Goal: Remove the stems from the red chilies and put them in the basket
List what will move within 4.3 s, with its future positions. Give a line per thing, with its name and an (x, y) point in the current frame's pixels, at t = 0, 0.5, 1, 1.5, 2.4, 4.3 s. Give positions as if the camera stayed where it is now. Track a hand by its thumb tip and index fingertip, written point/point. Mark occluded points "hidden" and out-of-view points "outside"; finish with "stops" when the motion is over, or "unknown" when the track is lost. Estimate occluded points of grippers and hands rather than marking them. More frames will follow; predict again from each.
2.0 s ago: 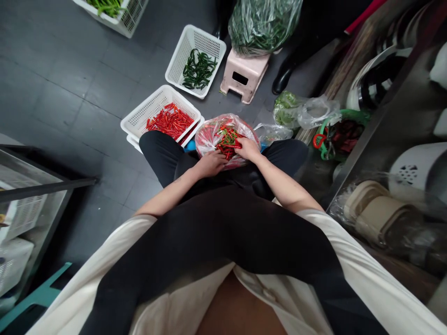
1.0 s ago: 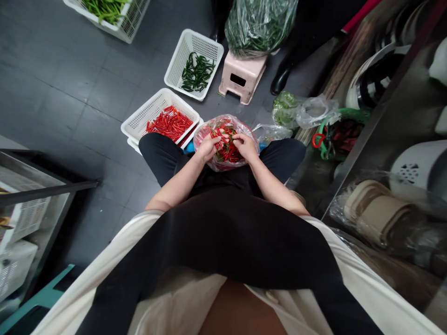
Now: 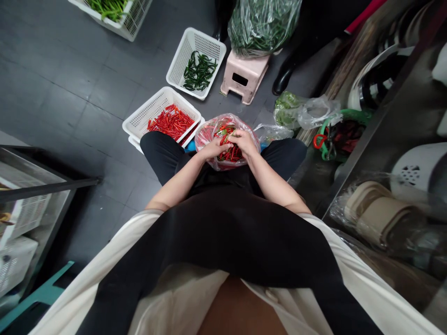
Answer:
handful of red chilies: (221, 143) (223, 141) (216, 140) (196, 134) hidden hidden
left hand: (233, 148)/(230, 147) (231, 147)/(228, 146) (216, 127)/(219, 129) (197, 121)/(201, 123) (237, 150)/(237, 148) (228, 138)/(223, 144)
right hand: (226, 137)/(228, 140) (225, 141)/(223, 141) (221, 144)/(223, 149) (237, 153)/(235, 151) (232, 141)/(234, 147) (222, 145)/(231, 154)

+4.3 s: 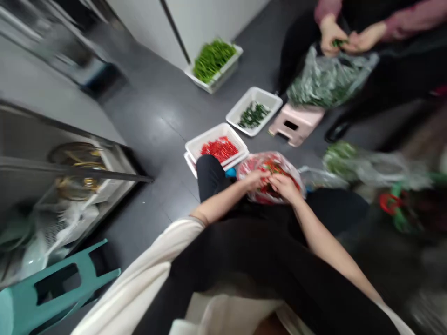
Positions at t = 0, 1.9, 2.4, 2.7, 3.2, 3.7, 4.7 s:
left hand: (275, 175)/(268, 179) (274, 175)/(269, 177) (276, 167)/(270, 169) (267, 168)/(266, 169) (279, 177)/(273, 179) (275, 180)/(271, 180) (274, 171)/(272, 177)
right hand: (268, 180)/(274, 190) (283, 170)/(283, 174) (273, 178)/(273, 182) (271, 180)/(269, 183) (280, 175)/(276, 170) (276, 175)/(278, 182) (276, 172)/(275, 175)

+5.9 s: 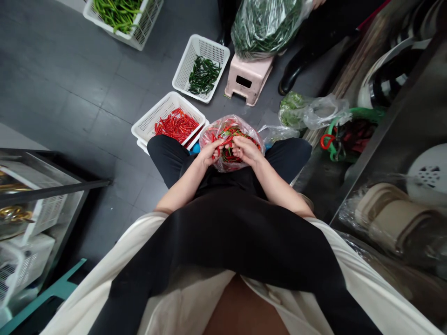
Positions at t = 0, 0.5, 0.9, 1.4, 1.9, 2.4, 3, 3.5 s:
handful of red chilies: (219, 146) (219, 146) (218, 146) (214, 142) (156, 118) hidden hidden hidden
left hand: (226, 138)/(223, 144) (224, 141)/(219, 146) (225, 140)/(219, 145) (226, 144)/(222, 146) (166, 121)/(157, 119) (198, 128)/(201, 125) (233, 153)/(233, 146) (239, 152)/(235, 146)
right hand: (230, 137)/(231, 140) (226, 150)/(232, 155) (231, 149)/(233, 154) (228, 141)/(233, 146) (236, 159)/(232, 157) (238, 156)/(237, 155) (235, 142)/(237, 141) (232, 135)/(233, 145)

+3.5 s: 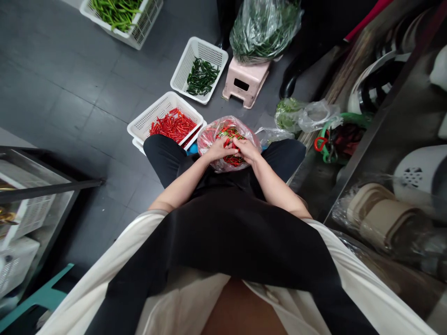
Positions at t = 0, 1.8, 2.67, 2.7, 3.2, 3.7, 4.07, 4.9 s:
handful of red chilies: (229, 145) (224, 153) (212, 150) (211, 150) (220, 147) (222, 155) (210, 148) (221, 143)
left hand: (237, 152)/(233, 146) (225, 155)/(224, 157) (217, 155)/(216, 154) (216, 155)/(215, 154) (228, 148)/(223, 153) (225, 159)/(225, 158) (218, 151)/(216, 152) (230, 147)/(229, 143)
right hand: (230, 135)/(231, 145) (232, 148)/(231, 147) (221, 139)/(221, 138) (220, 138)/(220, 138) (225, 156)/(228, 157) (228, 151)/(233, 157) (227, 145)/(226, 142) (232, 139)/(231, 147)

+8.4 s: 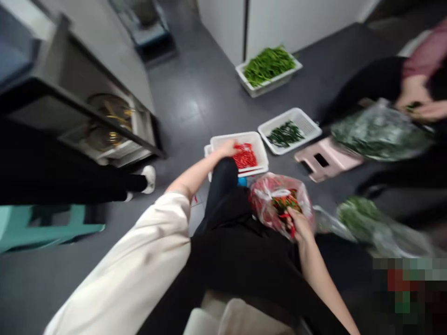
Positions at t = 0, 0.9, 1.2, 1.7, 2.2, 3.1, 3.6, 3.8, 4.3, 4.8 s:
handful of red chilies: hidden hidden hidden (290, 204) (282, 205) (269, 207) (278, 206) (287, 207) stops
left hand: (244, 151)/(242, 150) (284, 211)/(279, 211) (284, 209)/(284, 211) (292, 213)/(285, 211) (272, 221)/(268, 218) (267, 221)/(264, 219) (283, 214)/(282, 213) (301, 216)/(291, 214) (300, 204)/(288, 206) unknown

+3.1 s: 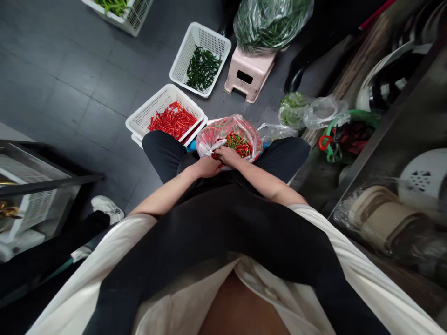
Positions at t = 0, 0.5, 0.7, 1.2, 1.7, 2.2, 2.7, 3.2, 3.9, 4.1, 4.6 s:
handful of red chilies: (215, 156) (219, 151) (225, 147) (225, 147) (225, 146) (223, 145) (224, 142) (226, 143) (226, 144) stops
left hand: (220, 169)/(218, 170) (225, 155)/(226, 154) (237, 147)/(232, 150) (231, 137)/(224, 145) unknown
right hand: (219, 157)/(215, 154) (237, 142)/(239, 143) (230, 143)/(233, 146) (228, 145)/(231, 151) (226, 144)/(232, 149) (226, 150)/(231, 155) (228, 141)/(231, 145) (232, 137)/(236, 142) (235, 140)/(238, 142) (233, 139)/(237, 141) (232, 142)/(234, 142)

